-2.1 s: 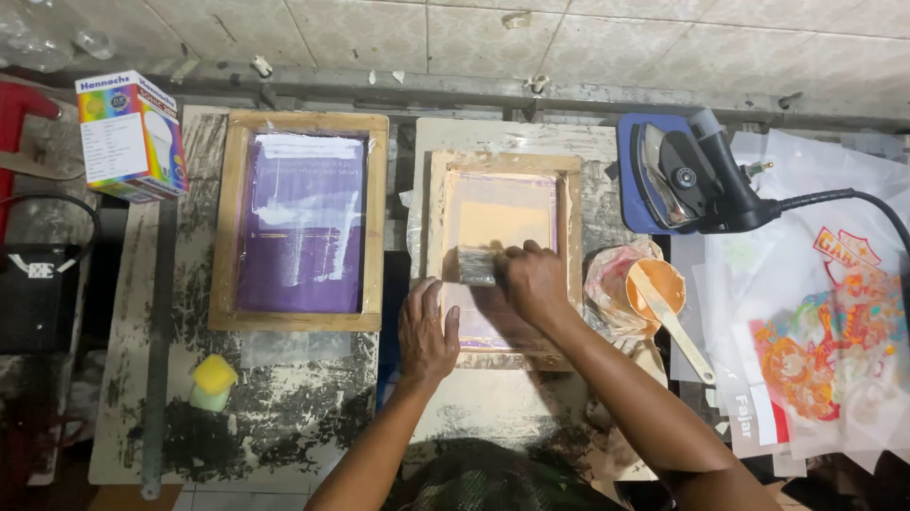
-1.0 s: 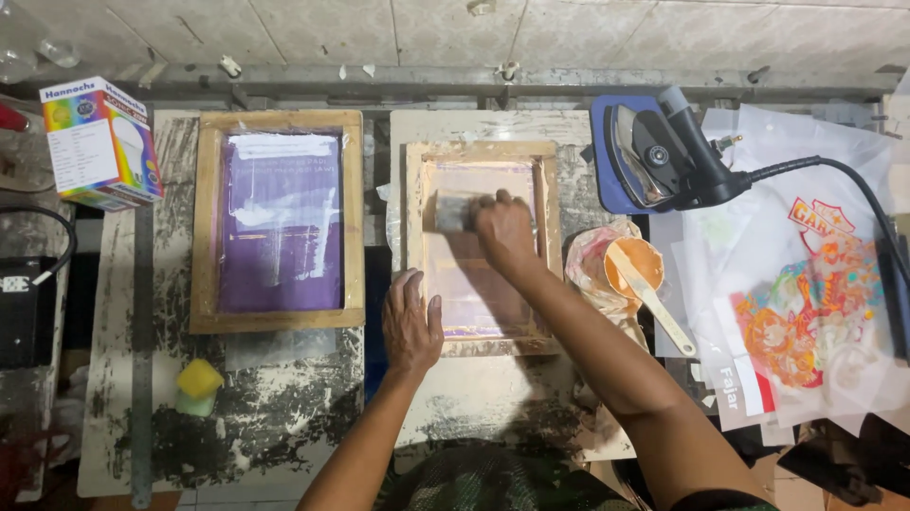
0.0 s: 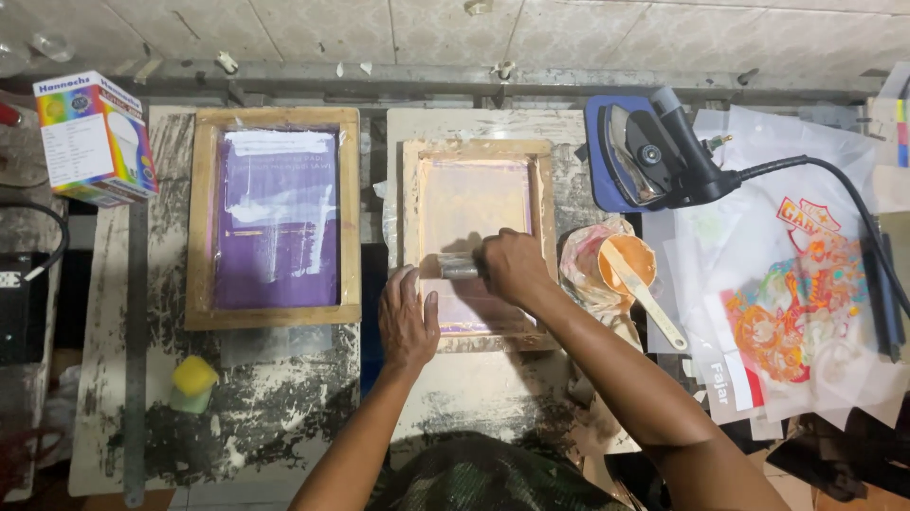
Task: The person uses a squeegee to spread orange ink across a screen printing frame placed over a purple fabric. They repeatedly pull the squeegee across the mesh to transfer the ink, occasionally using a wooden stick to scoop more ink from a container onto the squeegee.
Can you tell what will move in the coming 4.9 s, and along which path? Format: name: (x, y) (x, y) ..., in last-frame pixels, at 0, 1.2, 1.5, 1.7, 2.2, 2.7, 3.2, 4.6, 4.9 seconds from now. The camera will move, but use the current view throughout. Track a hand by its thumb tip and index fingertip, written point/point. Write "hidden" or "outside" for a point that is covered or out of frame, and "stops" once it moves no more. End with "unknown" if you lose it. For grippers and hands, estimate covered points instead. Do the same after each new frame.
metal squeegee: (471, 265) (465, 248) (475, 249) (485, 231) (472, 285) (480, 217) (488, 158) (625, 147) (625, 152)
wooden screen frame with orange ink: (478, 244) (478, 244) (478, 244) (478, 244) (478, 244) (478, 244) (478, 244) (509, 206) (503, 222)
left hand: (434, 292)/(420, 270) (428, 290)/(418, 269) (428, 293)/(419, 270) (429, 292)/(420, 271) (426, 290)/(421, 268) (427, 290)/(422, 265) (435, 291)/(424, 268) (449, 273)/(442, 251) (437, 308)/(439, 289)
right hand: (492, 274)/(497, 269) (489, 258)/(491, 253) (500, 270)/(498, 261) (506, 253)/(501, 231) (477, 302)/(480, 282) (483, 233)/(481, 212) (503, 173)/(504, 150) (603, 148)/(625, 119) (614, 153)/(635, 132)

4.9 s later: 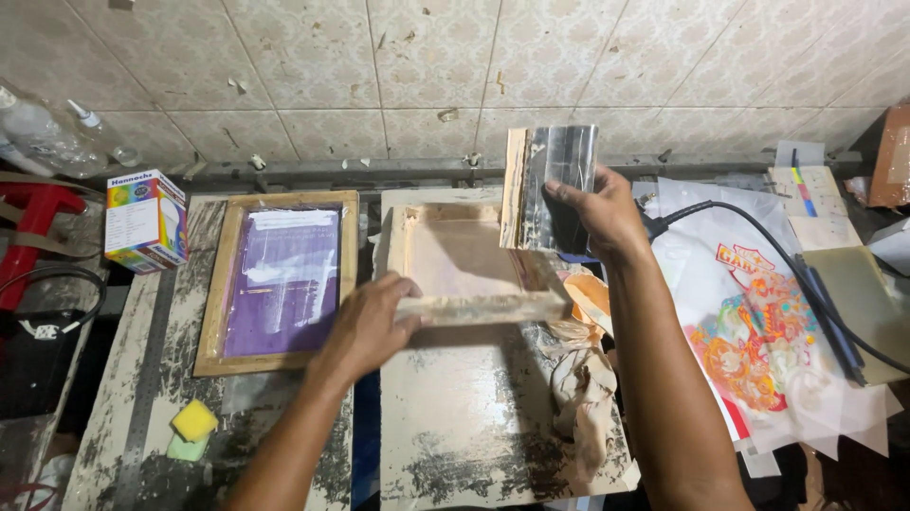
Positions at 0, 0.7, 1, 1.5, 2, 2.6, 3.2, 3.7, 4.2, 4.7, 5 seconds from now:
metal squeegee: (549, 189) (495, 277) (483, 259) (460, 259) (460, 254) (454, 284) (444, 248) (454, 297) (448, 276) (449, 317) (452, 289)
wooden screen frame with orange ink: (473, 264) (462, 301) stops
left hand: (416, 323)/(418, 309) (429, 399)/(423, 376) (425, 361)/(413, 340) (424, 331)/(407, 312) (426, 330)/(409, 314) (415, 328)/(408, 314) stops
right hand: (540, 188)/(554, 175) (500, 273)/(525, 260) (484, 261)/(491, 244) (456, 270)/(453, 259) (467, 261)/(468, 265) (461, 291)/(463, 292) (455, 256)/(454, 255) (466, 305)/(471, 306) (457, 286)/(459, 285) (460, 328)/(462, 325) (467, 297)/(469, 298)

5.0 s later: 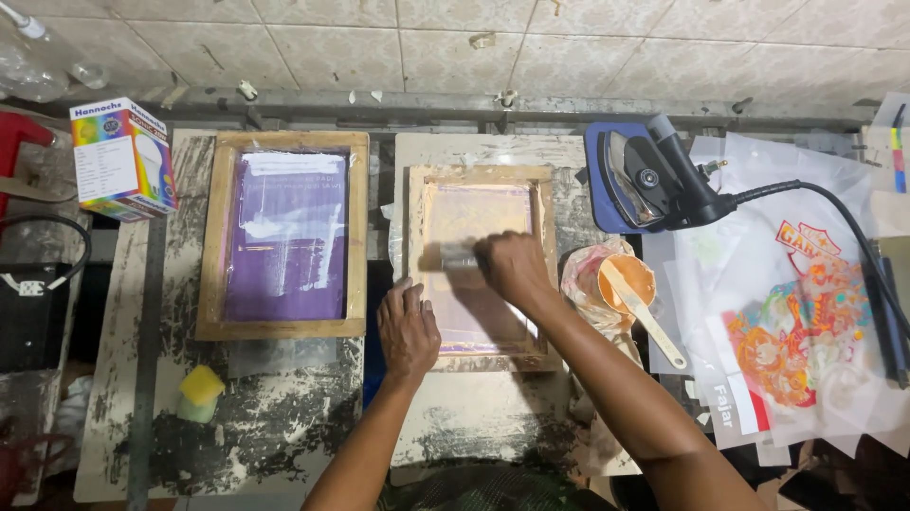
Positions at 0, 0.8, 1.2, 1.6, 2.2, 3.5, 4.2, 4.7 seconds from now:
metal squeegee: (473, 257) (468, 212) (473, 298) (476, 259) (466, 213) (464, 253) (468, 278) (464, 266)
right hand: (489, 267)/(491, 268) (480, 229)/(484, 220) (488, 309)/(492, 306) (476, 273)/(474, 272) (480, 225)/(477, 218) (474, 263)/(476, 263) (483, 285)/(485, 285) (478, 278)/(477, 275)

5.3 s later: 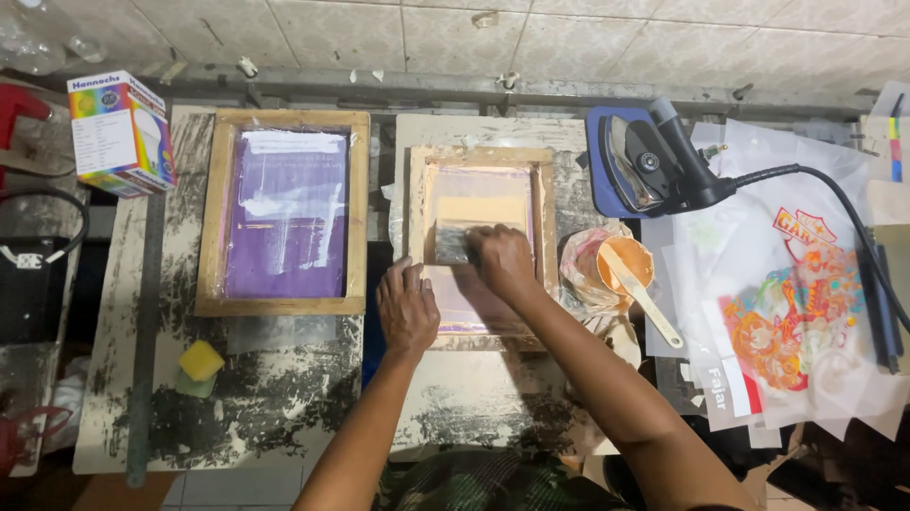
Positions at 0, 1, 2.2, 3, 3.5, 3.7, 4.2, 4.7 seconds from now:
metal squeegee: (471, 243) (477, 280) (461, 247) (472, 236) (464, 216) (469, 265) (471, 228) (469, 186)
right hand: (476, 257)/(477, 257) (500, 291)/(500, 290) (475, 257)/(477, 257) (482, 246)/(485, 247) (481, 225)/(481, 222) (482, 279)/(480, 276) (472, 238)/(473, 238) (480, 199)/(482, 193)

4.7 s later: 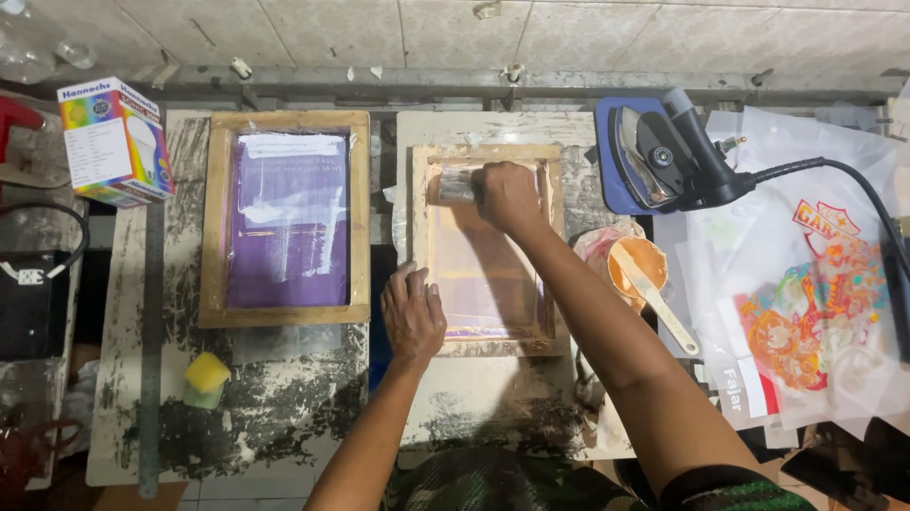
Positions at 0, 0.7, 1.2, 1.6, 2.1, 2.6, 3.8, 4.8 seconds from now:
metal squeegee: (472, 186) (478, 211) (480, 185) (476, 260) (479, 226) (472, 186) (478, 198) (480, 254)
right hand: (484, 199)/(486, 193) (484, 220)/(485, 223) (496, 200)/(499, 195) (494, 274)/(496, 271) (482, 237)/(482, 239) (485, 202)/(485, 197) (495, 215)/(492, 207) (492, 263)/(494, 264)

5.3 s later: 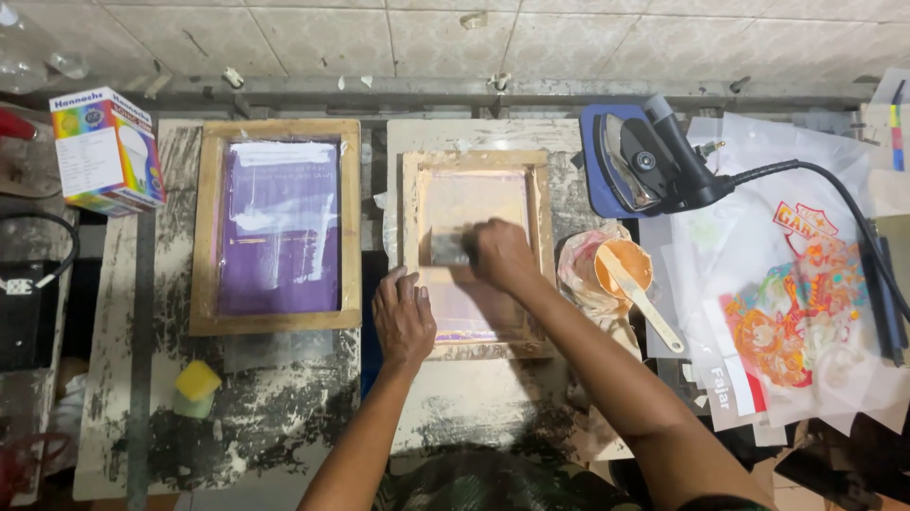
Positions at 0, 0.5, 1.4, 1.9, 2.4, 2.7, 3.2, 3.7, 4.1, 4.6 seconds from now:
metal squeegee: (465, 247) (470, 218) (467, 284) (465, 246) (463, 213) (469, 289) (466, 255) (464, 216) (473, 265) (476, 236)
right hand: (482, 260)/(483, 257) (473, 226)/(477, 227) (469, 312)/(478, 297) (466, 259)/(468, 257) (477, 228)/(480, 223) (481, 311)/(486, 298) (473, 272)/(474, 270) (478, 232)/(481, 225) (490, 280)/(489, 275) (490, 247)/(491, 245)

